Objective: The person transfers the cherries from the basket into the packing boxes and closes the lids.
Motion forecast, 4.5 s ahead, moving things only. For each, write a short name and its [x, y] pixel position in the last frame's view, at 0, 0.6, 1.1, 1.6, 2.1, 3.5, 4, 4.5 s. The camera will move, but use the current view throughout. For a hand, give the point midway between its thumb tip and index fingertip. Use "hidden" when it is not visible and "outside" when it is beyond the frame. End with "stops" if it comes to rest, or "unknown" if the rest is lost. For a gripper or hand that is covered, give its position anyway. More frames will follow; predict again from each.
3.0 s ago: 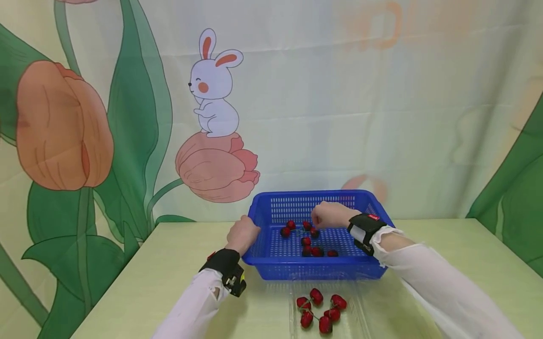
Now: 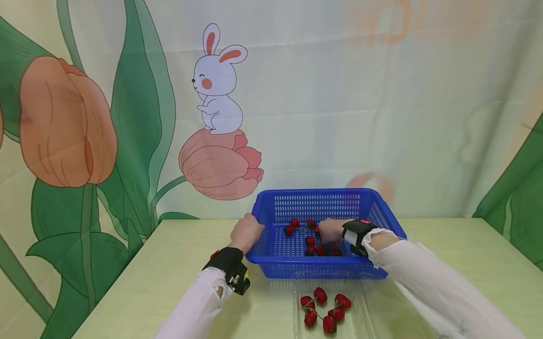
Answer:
pair of red cherries: [311, 246] [311, 247] [314, 237] [322, 228] [322, 218] [321, 221] [323, 246] [333, 274]
right hand: [313, 235] [314, 232] [314, 223] [317, 214] [318, 204] [323, 205] [325, 227] [330, 248]

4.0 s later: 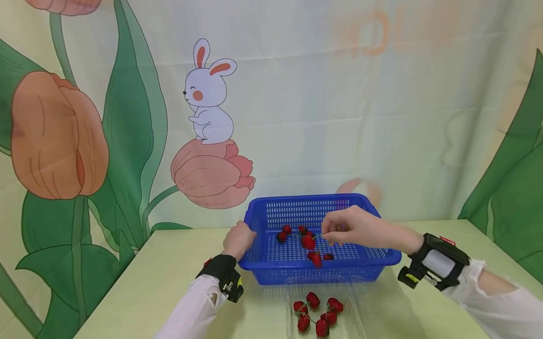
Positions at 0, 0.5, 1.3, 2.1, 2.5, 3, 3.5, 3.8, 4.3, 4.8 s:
pair of red cherries: [312, 250] [322, 277] [337, 328] [339, 338] stops
right hand: [314, 231] [319, 252] [323, 290] [321, 299] [320, 297] [320, 291] [323, 261] [330, 244] [342, 226] [353, 215]

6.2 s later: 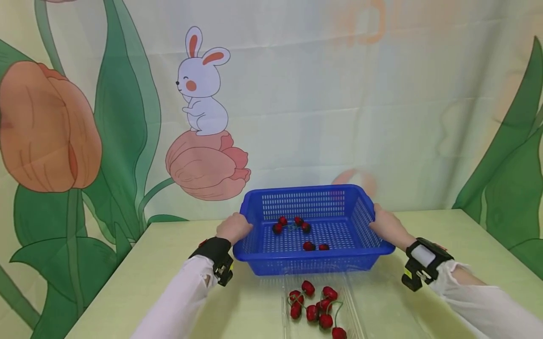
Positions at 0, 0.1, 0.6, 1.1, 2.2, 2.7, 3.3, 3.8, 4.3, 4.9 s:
left hand: [242, 217] [245, 218] [246, 198] [259, 188] [298, 225] [301, 230] [299, 242] [299, 244] [294, 243] [301, 243]

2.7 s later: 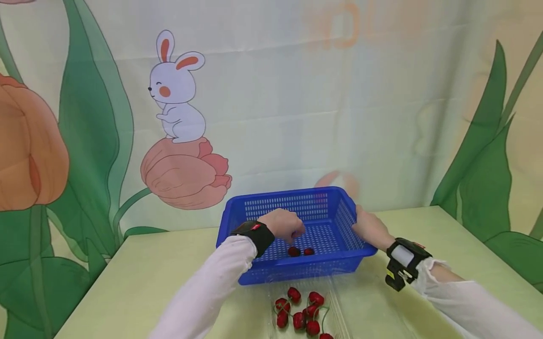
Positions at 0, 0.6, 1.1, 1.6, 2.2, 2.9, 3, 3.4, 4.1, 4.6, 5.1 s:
pair of red cherries: [301, 251] [301, 251] [301, 251] [301, 251] [301, 252] [298, 254] [296, 254] [291, 253] [288, 248] [284, 236] [275, 225]
left hand: [285, 235] [283, 247] [283, 249] [278, 248] [285, 247] [278, 244] [279, 248] [269, 246] [272, 232] [265, 223] [260, 216]

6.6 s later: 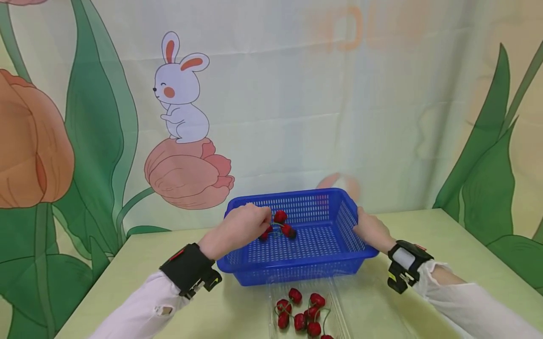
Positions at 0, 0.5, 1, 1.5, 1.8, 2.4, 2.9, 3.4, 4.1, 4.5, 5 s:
pair of red cherries: [283, 223] [294, 238] [297, 250] [306, 283] [306, 300] [303, 320] [303, 325] [296, 331] [297, 337] stops
left hand: [262, 219] [270, 232] [273, 242] [278, 265] [279, 281] [280, 295] [281, 299] [284, 299] [284, 256] [279, 232] [264, 206]

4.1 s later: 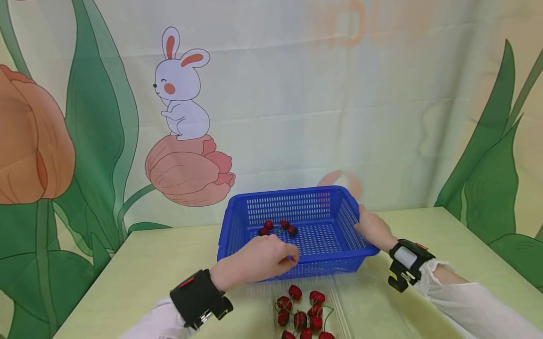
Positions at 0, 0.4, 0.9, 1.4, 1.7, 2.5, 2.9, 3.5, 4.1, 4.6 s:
left hand: [285, 254] [280, 229] [265, 204] [262, 204] [264, 205] [270, 209] [270, 217] [270, 223] [271, 224] [267, 227]

